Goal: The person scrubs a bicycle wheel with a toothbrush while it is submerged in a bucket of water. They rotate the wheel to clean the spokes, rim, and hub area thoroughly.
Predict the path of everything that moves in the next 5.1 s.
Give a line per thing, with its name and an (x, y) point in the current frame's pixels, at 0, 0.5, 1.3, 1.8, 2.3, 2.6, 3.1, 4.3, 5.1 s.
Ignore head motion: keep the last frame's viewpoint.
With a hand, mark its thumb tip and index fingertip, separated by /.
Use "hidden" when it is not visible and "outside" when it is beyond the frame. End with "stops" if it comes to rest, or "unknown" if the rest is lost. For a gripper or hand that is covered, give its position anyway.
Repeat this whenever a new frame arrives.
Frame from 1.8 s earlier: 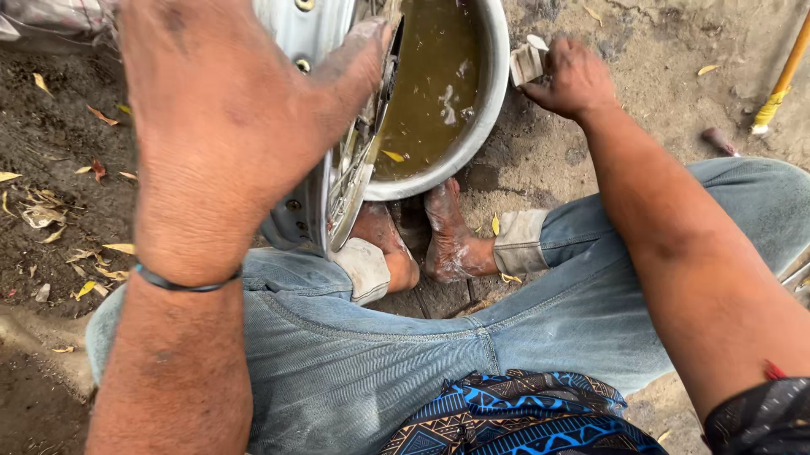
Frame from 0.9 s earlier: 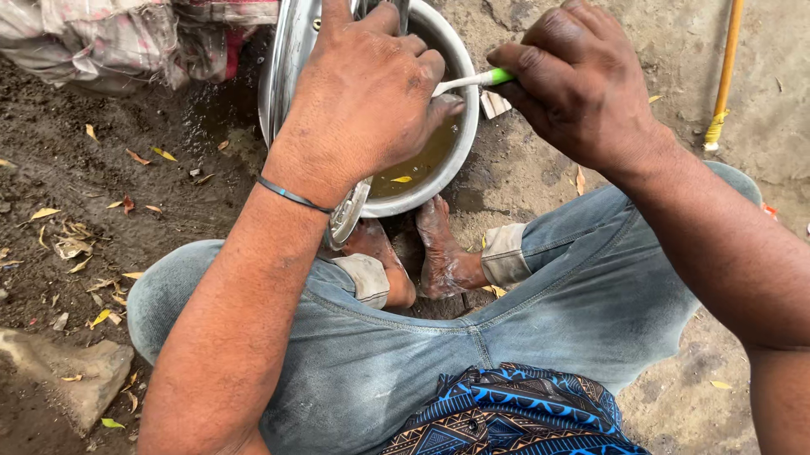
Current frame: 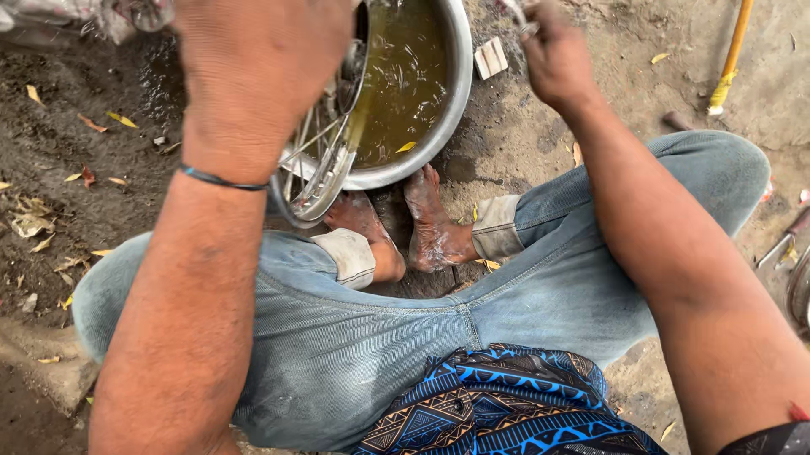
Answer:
silver spoked wheel: hidden hidden (391, 49) (386, 47) (383, 38) (379, 47) (364, 37) (356, 33) (355, 50)
green and white toothbrush: (519, 18) (558, 80) (382, 87) (399, 80) (405, 75) (392, 66) (376, 77) (389, 103) (383, 132)
right hand: (522, 29)/(520, 27) (511, 72)/(538, 83) (386, 96)/(388, 108) (399, 92)/(420, 100) (394, 93)/(415, 107) (381, 94)/(393, 111) (378, 106)/(396, 119) (392, 101)/(415, 111) (369, 115)/(394, 128)

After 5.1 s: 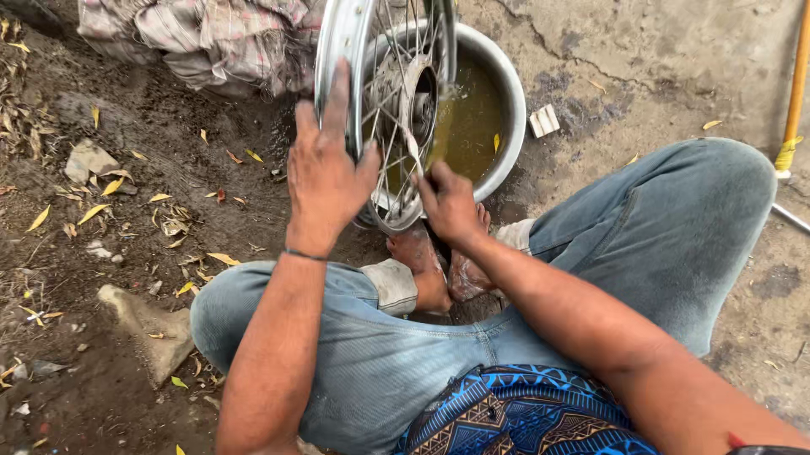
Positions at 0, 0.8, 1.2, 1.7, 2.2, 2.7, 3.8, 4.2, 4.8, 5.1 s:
silver spoked wheel: (392, 95) (371, 91) (372, 88) (372, 90) (369, 86) (363, 88) (361, 100) (363, 98) (347, 79) (349, 98)
green and white toothbrush: (419, 167) (417, 155) (412, 121) (416, 123) (410, 132) (408, 157) (417, 152) (420, 141) (441, 115) (443, 137)
left hand: (370, 143)/(334, 56) (360, 72)/(329, 5) (358, 73)/(327, 5) (368, 83)/(339, 9) (373, 156)/(318, 61) (354, 65)/(321, 4) (362, 74)/(327, 12) (376, 75)/(341, 13) (378, 142)/(303, 53) (370, 85)/(306, 10)
right hand: (407, 152)/(428, 164) (416, 142)/(438, 152) (414, 141)/(435, 153) (414, 147)/(437, 160) (406, 136)/(429, 150) (405, 155)/(422, 164) (414, 151)/(430, 156) (416, 150)/(436, 159) (441, 121)/(453, 128) (444, 144)/(445, 137)

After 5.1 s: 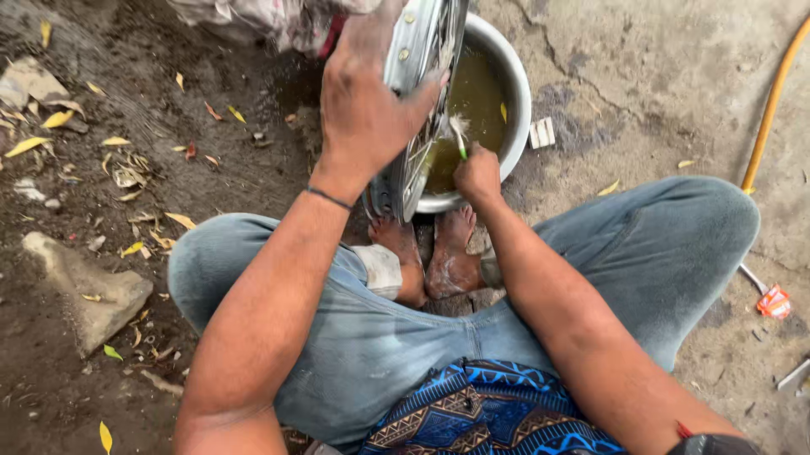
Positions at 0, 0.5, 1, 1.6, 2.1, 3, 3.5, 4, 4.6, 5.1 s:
silver spoked wheel: (418, 88) (436, 79) (431, 89) (435, 103) (439, 97) (444, 88) (449, 89) (443, 92) stops
green and white toothbrush: (461, 144) (458, 127) (451, 127) (450, 135) (447, 156) (453, 155) (469, 89) (443, 153) (442, 168) (449, 139)
left hand: (436, 80)/outside (470, 70)/(447, 8) (459, 83)/(435, 24) (443, 81)/(419, 18) (445, 83)/(424, 14) (453, 88)/(435, 8) (451, 90)/(432, 16) (448, 91)/(429, 14) (451, 93)/(433, 9) (426, 197)/(402, 82)
right hand: (462, 150)/(463, 144) (458, 139)/(463, 139) (451, 161)/(460, 159) (446, 158)/(459, 166) (453, 156)/(464, 165) (455, 152)/(470, 160) (461, 126)/(471, 139) (448, 145)/(458, 158) (441, 159)/(454, 168) (443, 162)/(458, 168)

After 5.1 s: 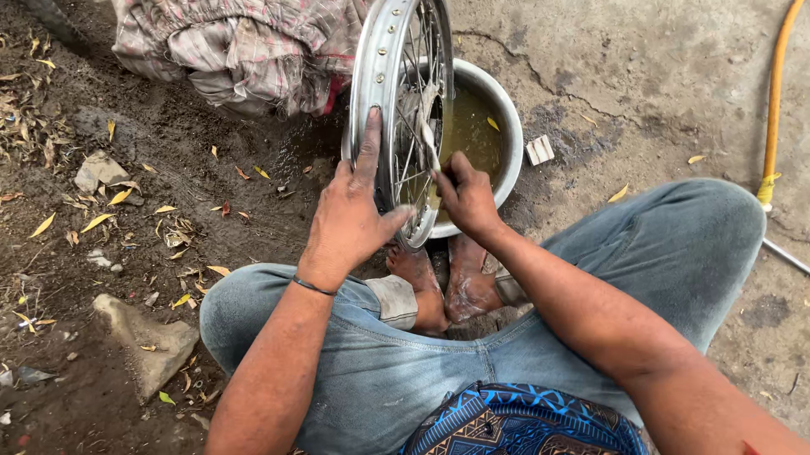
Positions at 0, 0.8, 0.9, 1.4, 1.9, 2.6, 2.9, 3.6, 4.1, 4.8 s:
silver spoked wheel: (405, 114) (424, 95) (423, 100) (428, 66) (421, 62) (407, 105) (408, 107) (416, 106) stops
green and white toothbrush: (434, 158) (481, 150) (511, 112) (581, 144) (584, 155) (476, 142) (441, 142) (421, 152) (457, 159) (449, 140)
left hand: (408, 211)/(366, 110) (431, 117)/(413, 54) (424, 113)/(407, 53) (431, 100)/(407, 39) (421, 94)/(399, 32) (411, 118)/(382, 53) (405, 132)/(373, 51) (390, 138)/(369, 53) (412, 142)/(388, 57) (415, 136)/(391, 59)
right hand: (432, 180)/(446, 184) (496, 153)/(499, 142) (524, 127)/(526, 122) (527, 159)/(560, 131) (529, 154)/(563, 164) (486, 139)/(492, 143) (440, 155)/(450, 171) (432, 173)/(441, 185) (452, 157)/(460, 169) (456, 160)/(467, 170)

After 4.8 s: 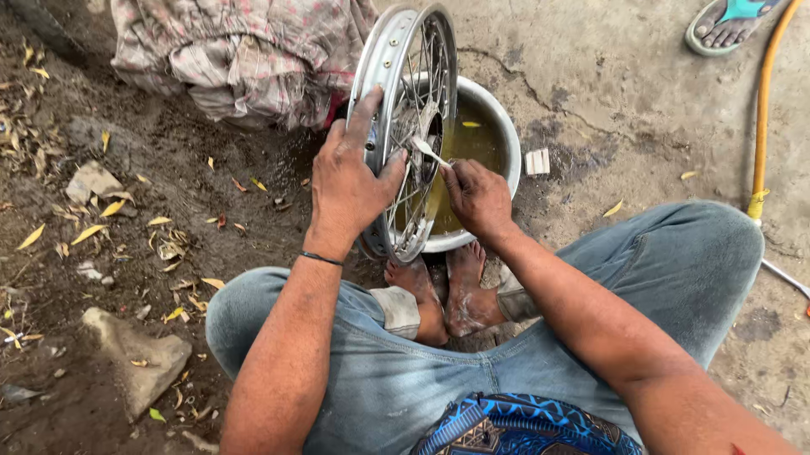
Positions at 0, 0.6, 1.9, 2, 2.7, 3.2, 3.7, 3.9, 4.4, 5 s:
silver spoked wheel: (408, 130) (409, 125) (392, 144) (394, 140) (396, 142) (399, 134) (406, 152) (410, 147) (414, 140) (401, 133)
green and white toothbrush: (439, 161) (430, 173) (419, 195) (416, 184) (429, 201) (441, 177) (444, 175) (425, 192) (427, 155) (426, 149)
left hand: (402, 161)/(376, 88) (394, 168)/(362, 91) (357, 179)/(331, 107) (360, 177)/(334, 106) (363, 165)/(330, 94) (351, 158)/(318, 94) (364, 157)/(351, 97) (370, 152)/(362, 91) (363, 141)/(357, 83) (358, 134)/(350, 73)
right hand: (446, 180)/(458, 190) (433, 182)/(442, 193) (421, 202)/(440, 204) (421, 201)/(439, 204) (422, 195)/(438, 200) (436, 200)/(437, 219) (448, 179)/(460, 186) (438, 192)/(438, 206) (435, 168)/(431, 186) (444, 163)/(448, 154)

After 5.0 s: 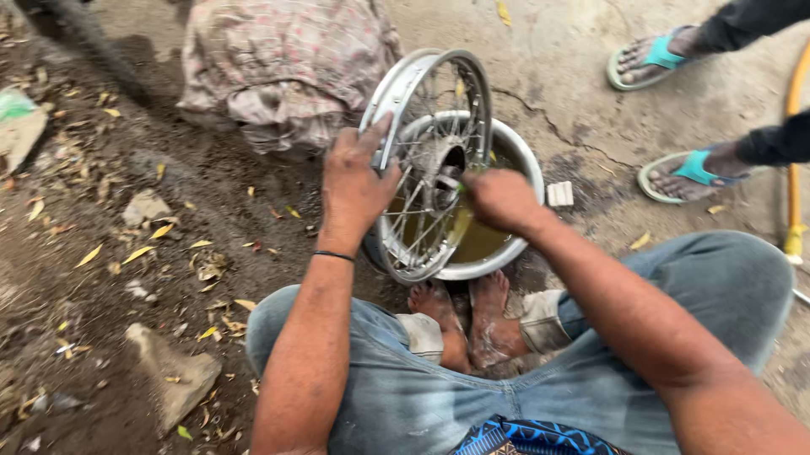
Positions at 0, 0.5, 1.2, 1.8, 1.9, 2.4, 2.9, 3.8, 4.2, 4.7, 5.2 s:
silver spoked wheel: (430, 167) (432, 163) (438, 169) (434, 170) (438, 171) (432, 162) (430, 163) (432, 167) (431, 169) (422, 170) (411, 176)
green and white toothbrush: (453, 183) (473, 144) (473, 163) (483, 196) (505, 173) (453, 152) (461, 159) (444, 164) (475, 150) (447, 158) (464, 177)
left hand: (392, 167)/(388, 115) (394, 162)/(391, 108) (389, 170)/(387, 117) (387, 170)/(382, 121) (386, 169)/(381, 120) (380, 163)/(377, 113) (376, 164)/(372, 114) (368, 164)/(366, 118) (363, 166)/(357, 123) (343, 160)/(335, 127) (318, 158)/(309, 134)
right hand: (469, 196)/(473, 188) (475, 155)/(488, 149) (481, 171)/(491, 171) (488, 199)/(488, 200) (495, 186)/(492, 191) (471, 164)/(477, 166) (471, 166)/(475, 168) (468, 164)/(472, 164) (467, 156)/(472, 157) (464, 165)/(468, 165) (462, 173)/(463, 174)

